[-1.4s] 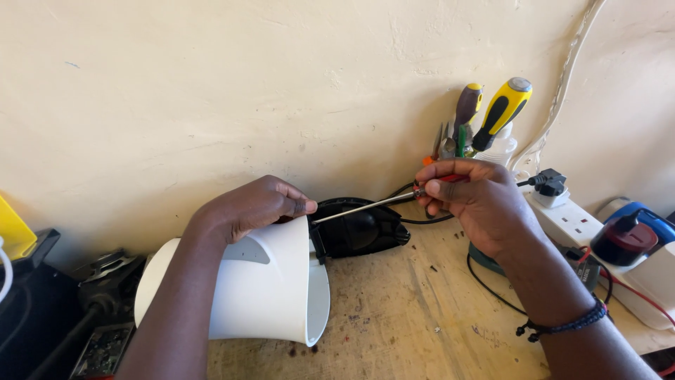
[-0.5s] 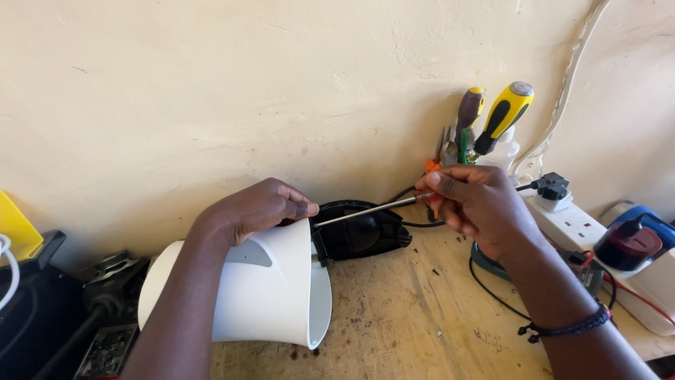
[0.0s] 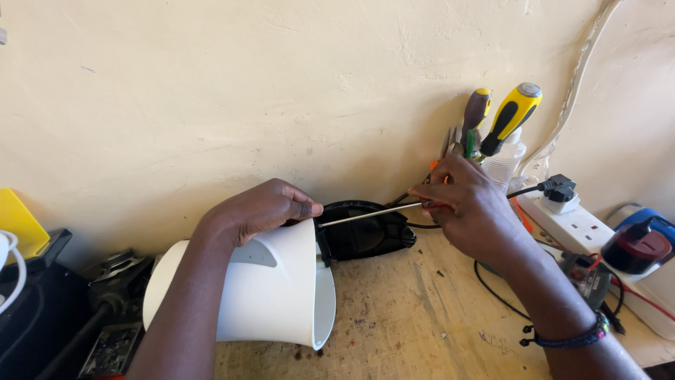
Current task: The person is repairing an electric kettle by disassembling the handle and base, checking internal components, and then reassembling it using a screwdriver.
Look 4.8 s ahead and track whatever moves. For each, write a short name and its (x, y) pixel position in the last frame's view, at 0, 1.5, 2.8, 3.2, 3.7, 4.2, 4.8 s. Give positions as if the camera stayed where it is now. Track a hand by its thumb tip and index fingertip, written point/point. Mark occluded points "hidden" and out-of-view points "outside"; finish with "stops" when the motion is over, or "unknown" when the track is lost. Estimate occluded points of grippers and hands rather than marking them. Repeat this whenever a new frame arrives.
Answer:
red-handled screwdriver: (403, 207) (400, 202) (392, 204) (391, 205) (387, 192) (385, 194) (384, 188)
left hand: (308, 210)/(320, 214) (306, 211)/(318, 214) (297, 209)/(310, 215) (294, 207)/(307, 212) (291, 208)/(304, 210) stops
right hand: (423, 210)/(415, 192) (438, 168)/(420, 171) (427, 173)/(413, 180) (424, 165)/(410, 181) (414, 178)/(402, 169) (414, 171)/(409, 179) (411, 170)/(411, 152)

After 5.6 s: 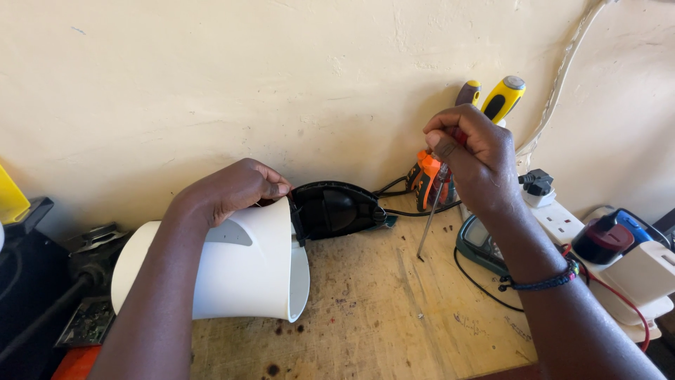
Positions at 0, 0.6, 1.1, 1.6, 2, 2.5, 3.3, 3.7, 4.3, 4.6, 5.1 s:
red-handled screwdriver: (439, 190) (411, 157) (395, 146) (394, 151) (392, 152) (391, 153) (387, 157) (386, 158) (405, 160) (402, 186) (393, 207)
small dark screw: (421, 259) (327, 207) (305, 172) (305, 179) (304, 179) (303, 181) (303, 179) (305, 179) (314, 189) (320, 218) (321, 238)
left hand: (279, 189)/(289, 191) (299, 181)/(308, 176) (304, 186)/(307, 172) (303, 191)/(305, 179) (302, 192)/(304, 181) (301, 191)/(303, 181) (299, 190)/(299, 180) (299, 190)/(300, 180) (289, 190)/(291, 196) (275, 191)/(281, 191) (267, 208)/(274, 191)
right hand: (433, 131)/(428, 131) (467, 100)/(463, 107) (456, 111)/(449, 114) (448, 116)/(442, 120) (447, 118)/(441, 122) (442, 122)/(438, 125) (434, 135)/(428, 131) (421, 149)/(422, 127) (445, 145)/(451, 135) (442, 163)/(446, 156) (424, 184)/(425, 182)

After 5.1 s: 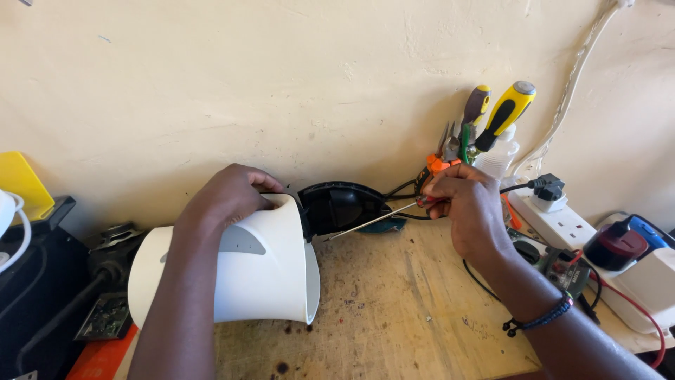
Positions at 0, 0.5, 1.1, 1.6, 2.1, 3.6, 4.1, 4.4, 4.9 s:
white electric kettle with black lid: (245, 264) (238, 268) (238, 270) (232, 277) (229, 275) (220, 272) stops
red-handled screwdriver: (399, 210) (392, 215) (391, 223) (390, 231) (394, 229) (379, 222) (379, 223) (377, 225) (371, 232)
small dark screw: (327, 240) (321, 244) (318, 246) (324, 258) (327, 256) (301, 229) (303, 232) hidden hidden
left hand: (275, 210)/(281, 193) (267, 205)/(278, 194) (269, 206)/(275, 194) (268, 210)/(274, 195) (249, 206)/(256, 183) (252, 209)/(260, 186) (253, 210)/(262, 187) (255, 217)/(265, 193) (250, 219)/(265, 199)
right hand: (429, 188)/(430, 186) (427, 190)/(427, 188) (426, 204)/(426, 200) (421, 209)/(421, 208) (427, 206)/(429, 203) (413, 206)/(415, 205) (406, 207)/(410, 205) (399, 214)/(402, 207) (396, 219)/(392, 221)

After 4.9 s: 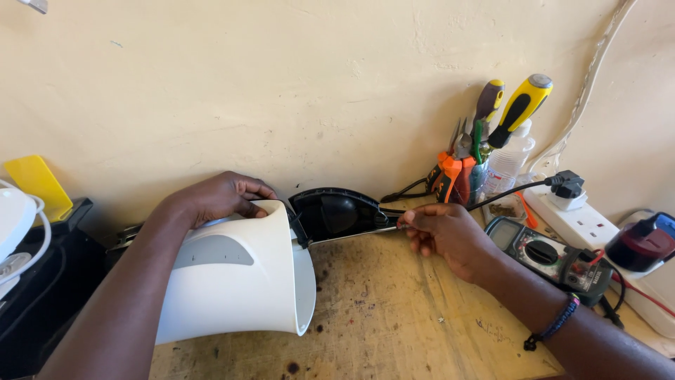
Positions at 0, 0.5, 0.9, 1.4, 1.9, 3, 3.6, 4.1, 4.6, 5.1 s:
white electric kettle with black lid: (232, 274) (232, 275) (234, 274) (239, 269) stops
red-handled screwdriver: (382, 230) (377, 222) (378, 222) (375, 218) (374, 215) stops
right hand: (407, 217)/(403, 219) (411, 206)/(401, 198) (405, 209)/(392, 198) (399, 195)/(391, 202) (401, 189)/(392, 190) (399, 197)/(389, 197) (394, 198)/(388, 194) stops

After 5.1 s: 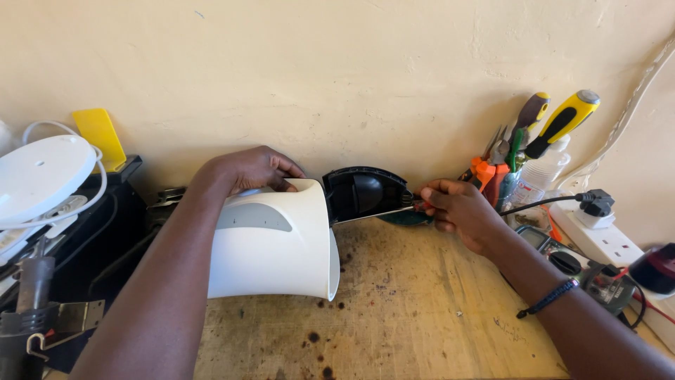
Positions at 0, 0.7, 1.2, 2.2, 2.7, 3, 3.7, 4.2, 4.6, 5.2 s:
white electric kettle with black lid: (271, 242) (269, 244) (268, 246) (310, 193) (336, 210) (335, 216) (316, 197) (320, 203) (326, 210) (332, 177)
red-handled screwdriver: (398, 210) (400, 207) (485, 184) (462, 184) (413, 258) (400, 262) (392, 250) stops
left hand: (292, 195)/(306, 175) (289, 197)/(304, 176) (289, 194)/(302, 183) (289, 132)/(290, 130) (310, 151)/(312, 147) (288, 151)/(295, 149) (226, 117)/(277, 116) (272, 136)/(294, 133) (262, 132)/(296, 138) (255, 141)/(264, 170)
right hand: (422, 193)/(417, 193) (429, 193)/(428, 185) (540, 138)/(539, 118) (493, 122)/(487, 106) (378, 203)/(378, 168) (365, 186)/(361, 165) (399, 33)/(321, 79) (334, 145)/(309, 121) (347, 151)/(318, 128) (393, 83)/(383, 80)

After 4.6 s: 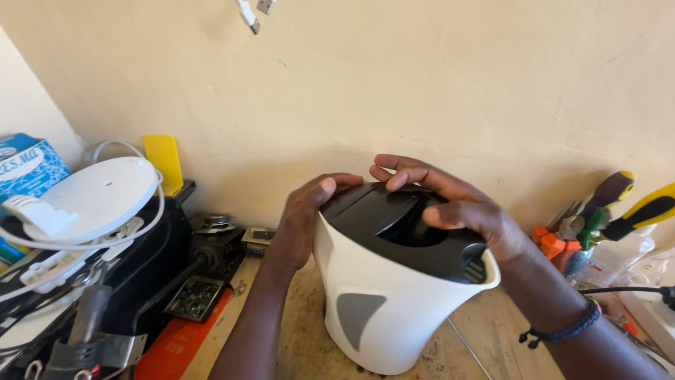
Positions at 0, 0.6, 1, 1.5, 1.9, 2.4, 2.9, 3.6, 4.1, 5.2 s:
white electric kettle with black lid: (392, 277) (392, 235) (411, 226) (428, 218) (433, 219) (423, 221) (421, 226) (406, 218) (392, 231) (385, 303)
left hand: (333, 185)/(363, 192) (317, 187)/(322, 218) (314, 190)/(322, 209) (304, 198)/(318, 216) (289, 229)/(306, 248) (326, 189)/(348, 215) (329, 185)/(354, 217) (322, 184)/(343, 203) (348, 225)/(339, 227) (351, 242)/(327, 215)
right hand: (427, 221)/(391, 188) (476, 151)/(463, 146) (234, 217)/(227, 217) (220, 210)/(213, 216) (219, 216)/(204, 214) (236, 196)/(228, 201) (218, 214)/(218, 215) (278, 248)/(274, 243) (454, 295)/(450, 297) (412, 256)/(409, 260)

